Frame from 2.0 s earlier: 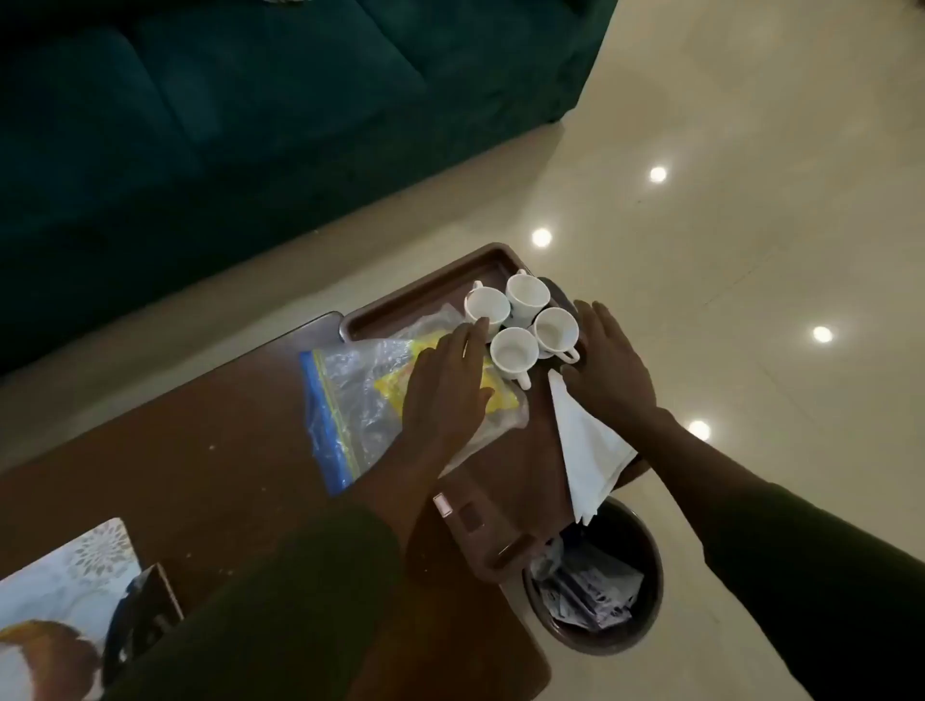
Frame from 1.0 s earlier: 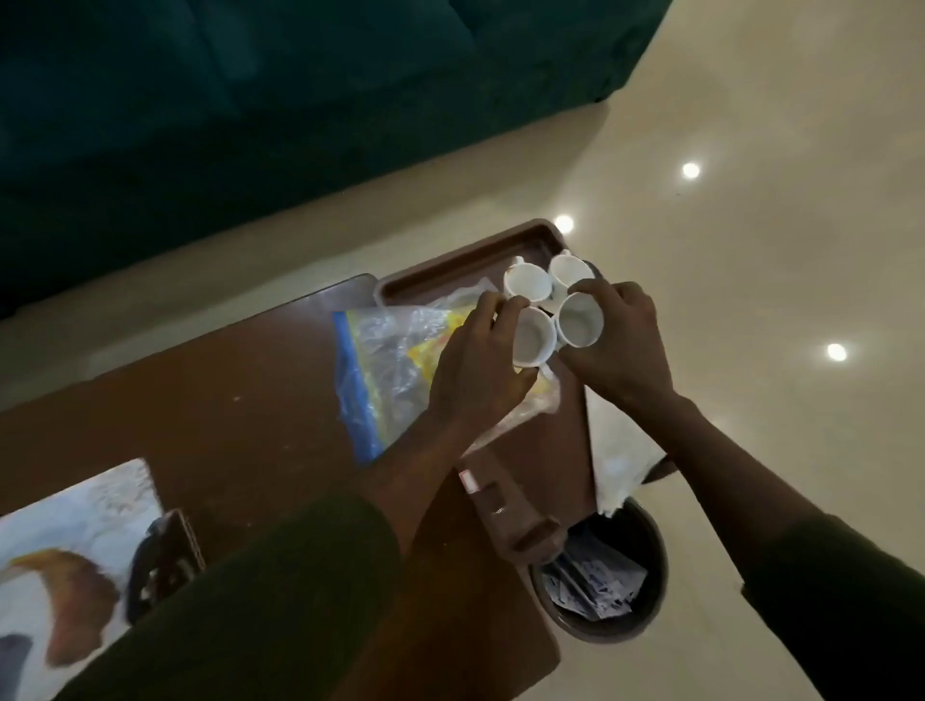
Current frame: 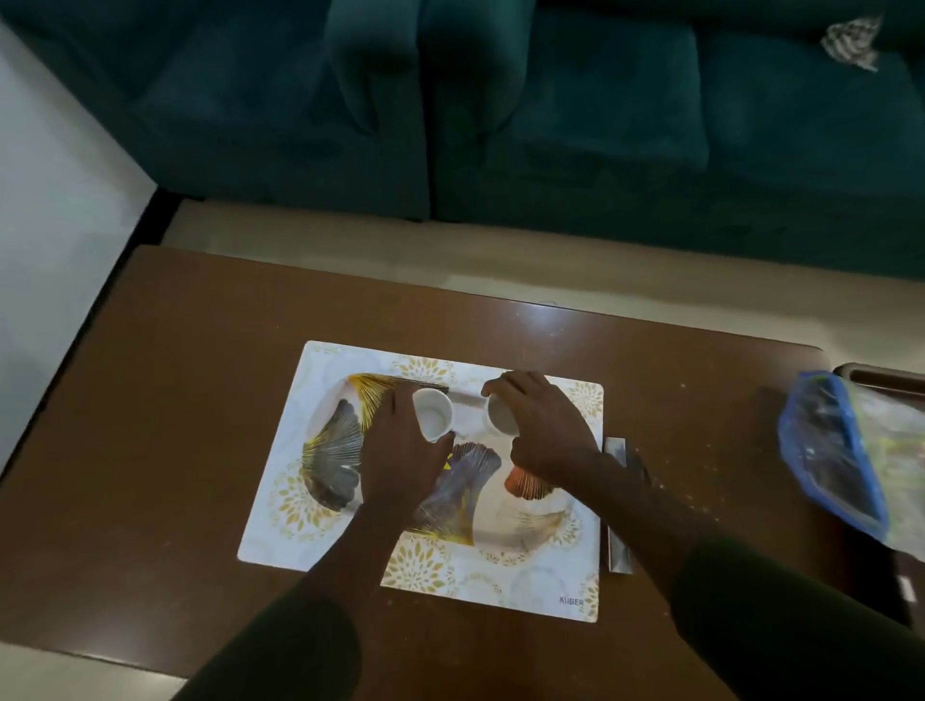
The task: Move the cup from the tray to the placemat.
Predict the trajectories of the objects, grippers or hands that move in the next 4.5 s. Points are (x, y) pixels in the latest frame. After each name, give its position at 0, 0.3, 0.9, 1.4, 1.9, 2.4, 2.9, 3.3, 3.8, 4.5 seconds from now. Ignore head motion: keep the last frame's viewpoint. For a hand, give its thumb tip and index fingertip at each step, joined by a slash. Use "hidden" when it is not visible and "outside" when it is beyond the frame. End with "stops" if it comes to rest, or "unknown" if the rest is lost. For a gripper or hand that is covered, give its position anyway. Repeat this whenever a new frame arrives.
small white cup: (432, 413) (426, 423) (420, 432) (426, 431) (442, 410) stops
small white cup: (502, 413) (479, 438) (482, 452) (484, 449) (484, 421) stops
left hand: (455, 434)/(422, 391) (447, 439)/(420, 394) (409, 466)/(440, 406) (422, 459)/(420, 403) (449, 427)/(437, 381) (455, 450)/(427, 367) (595, 391)/(560, 311) (803, 423)/(789, 342) outside outside
right hand: (518, 450)/(487, 396) (501, 471)/(463, 421) (463, 468)/(523, 427) (463, 464)/(498, 413) (468, 428)/(491, 404) (465, 442)/(513, 389) (633, 377)/(668, 354) (877, 448)/(897, 416) outside outside

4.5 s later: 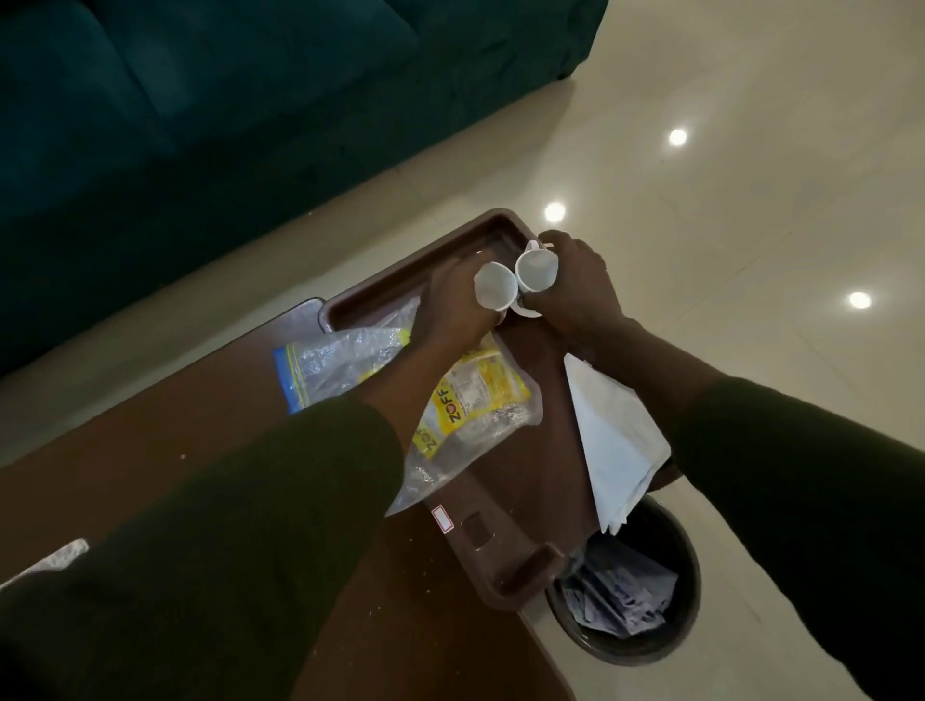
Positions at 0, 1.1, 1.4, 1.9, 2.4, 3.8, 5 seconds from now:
small white cup: (494, 288) outside outside outside outside outside outside
small white cup: (536, 270) outside outside outside outside outside outside
left hand: (502, 314)/(496, 266) outside outside outside outside outside outside
right hand: (518, 287)/(538, 251) outside outside outside outside outside (47, 586)/(69, 557)

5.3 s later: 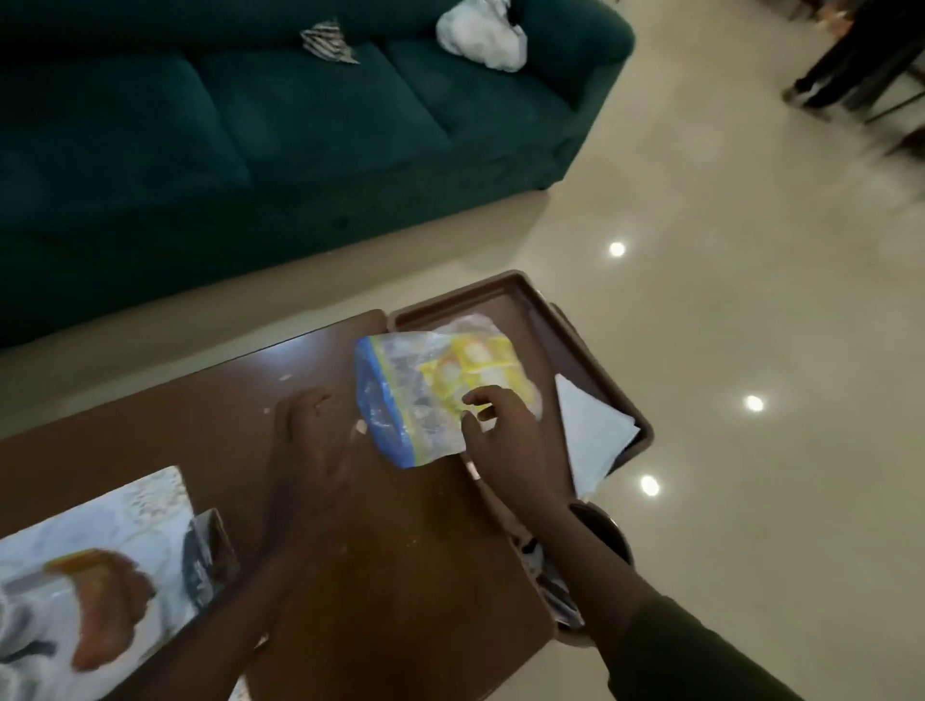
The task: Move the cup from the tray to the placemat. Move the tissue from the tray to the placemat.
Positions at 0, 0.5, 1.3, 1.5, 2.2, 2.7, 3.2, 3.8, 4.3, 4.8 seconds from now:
folded white tissues: (591, 431) (593, 430) (580, 432) (591, 421) (530, 454) (395, 478) (248, 555) (224, 566) (233, 583) (197, 596)
left hand: (359, 423)/(337, 399) (593, 453)/(568, 418) (593, 502)/(587, 459) (584, 427)/(559, 419) (518, 441)/(519, 434) (392, 512)/(408, 513) (236, 619)/(264, 620) (229, 641)/(256, 640) (222, 660)/(250, 661) (228, 669)/(261, 670)
right hand: (466, 414)/(463, 400) (632, 433)/(631, 416) (599, 433)/(608, 423) (603, 420)/(607, 416) (513, 408)/(519, 415) (342, 431)/(363, 433) (171, 525)/(178, 474) (150, 534)/(161, 489) (169, 544)/(178, 501) (178, 563)/(190, 560)

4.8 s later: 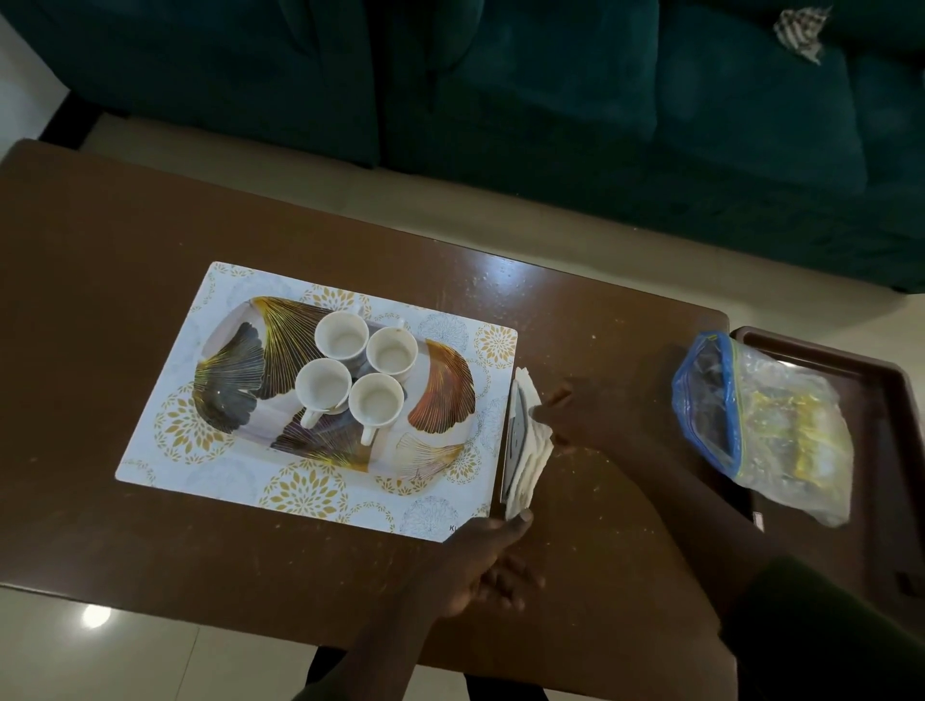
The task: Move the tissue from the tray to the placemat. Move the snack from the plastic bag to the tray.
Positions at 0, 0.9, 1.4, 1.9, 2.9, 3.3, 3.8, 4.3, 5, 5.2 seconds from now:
folded white tissues: (529, 442) (534, 498) stops
clear zip bag with blue seal: (763, 422) (763, 422) (763, 422) (774, 430) (815, 401) (754, 421) (724, 416) (695, 367) (738, 380) (769, 376)
yellow Zoff snack packet: (812, 437) (812, 437) (812, 437) (812, 437) (785, 425) (705, 457) (676, 409) (924, 360) (840, 518) (805, 506)
yellow Zoff snack packet: (770, 427) (770, 427) hidden hidden (775, 424) (714, 425) (701, 408) (689, 392) (728, 402) (772, 401)
left hand: (532, 511)/(529, 528) (539, 427)/(520, 443) (700, 376)/(674, 354) (689, 420)/(670, 385) (837, 394)/(841, 397) (776, 411)/(741, 367) (739, 402)/(690, 352) (698, 336)/(676, 282) (758, 352)/(731, 313) (773, 345)/(819, 318)
right hand: (532, 410)/(542, 415) (573, 396)/(572, 412) (745, 392)/(778, 375) (730, 403)/(770, 390) outside (734, 409)/(728, 429) (677, 429)/(672, 402) (924, 389)/(892, 351) (855, 506)/(817, 471) (804, 491)/(782, 444)

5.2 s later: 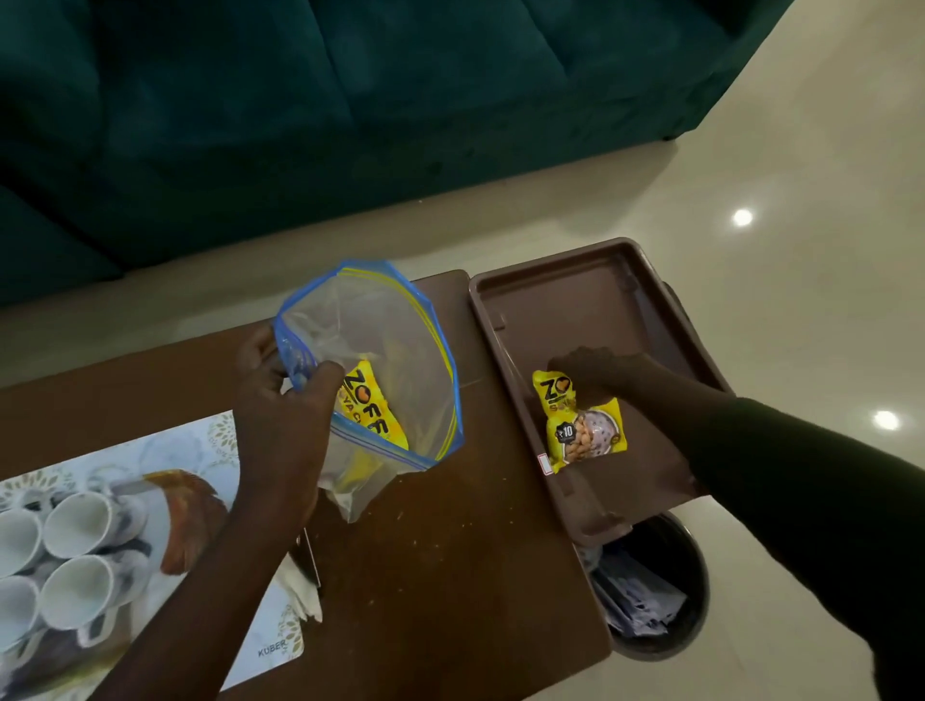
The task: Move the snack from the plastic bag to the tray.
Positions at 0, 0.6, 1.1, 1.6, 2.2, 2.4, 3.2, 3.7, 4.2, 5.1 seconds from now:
clear zip bag with blue seal: (370, 383) (380, 396) (398, 450) (378, 462) (410, 399) (405, 383) (450, 365) (458, 369) (495, 436) (452, 436)
yellow Zoff snack packet: (366, 416) (372, 429) (426, 468) (421, 481) (510, 300) (603, 287) (637, 391) (651, 393) stops
left hand: (342, 357)/(336, 322) (357, 373)/(348, 326) (390, 437)/(382, 374) (356, 429)/(332, 350) (356, 380)/(300, 316) (354, 373)/(307, 316) (402, 350)/(371, 302) (414, 339)/(388, 309) (522, 334)/(506, 363) (388, 425)/(319, 318)
right hand: (579, 406)/(554, 368) (445, 336)/(413, 328) (398, 450)/(421, 459) (379, 430)/(398, 436) (561, 278)/(553, 271) (630, 249)/(620, 253) (659, 372)/(666, 342) (605, 394)/(617, 336) (490, 435)/(505, 415) (534, 437)/(566, 413)

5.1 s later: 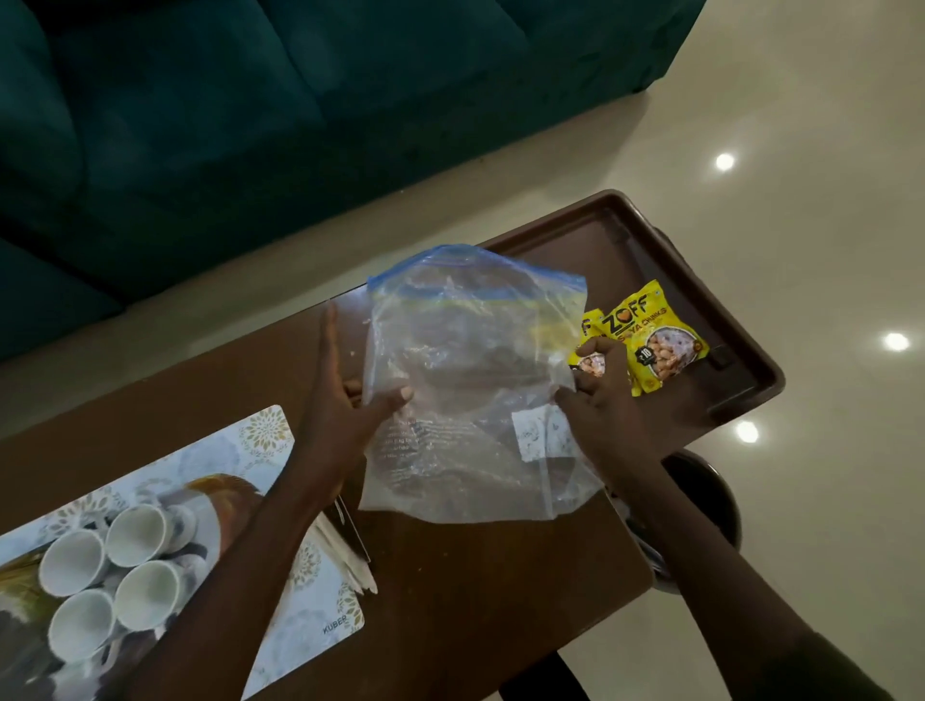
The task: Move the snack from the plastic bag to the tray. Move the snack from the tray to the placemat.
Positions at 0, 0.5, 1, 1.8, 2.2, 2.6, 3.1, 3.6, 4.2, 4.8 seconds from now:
clear zip bag with blue seal: (474, 387) (475, 387) (487, 394) (533, 373) (665, 386) (804, 477) (674, 514) stops
left hand: (411, 392)/(331, 300) (407, 396)/(407, 362) (394, 391)/(392, 394) (556, 430)/(536, 370) (663, 479)/(659, 397) (674, 433)/(687, 406) (660, 427)/(672, 404) (583, 374)/(578, 357) (622, 332)/(579, 320) (602, 348)/(572, 345)
right hand: (551, 385)/(578, 355) (538, 387)/(542, 358) (545, 371)/(553, 356) (528, 394)/(546, 368) (683, 424)/(703, 379) (824, 504)/(848, 484) (751, 518)/(760, 509) (806, 374)/(798, 360) (663, 323)/(676, 309) (647, 349)/(654, 341)

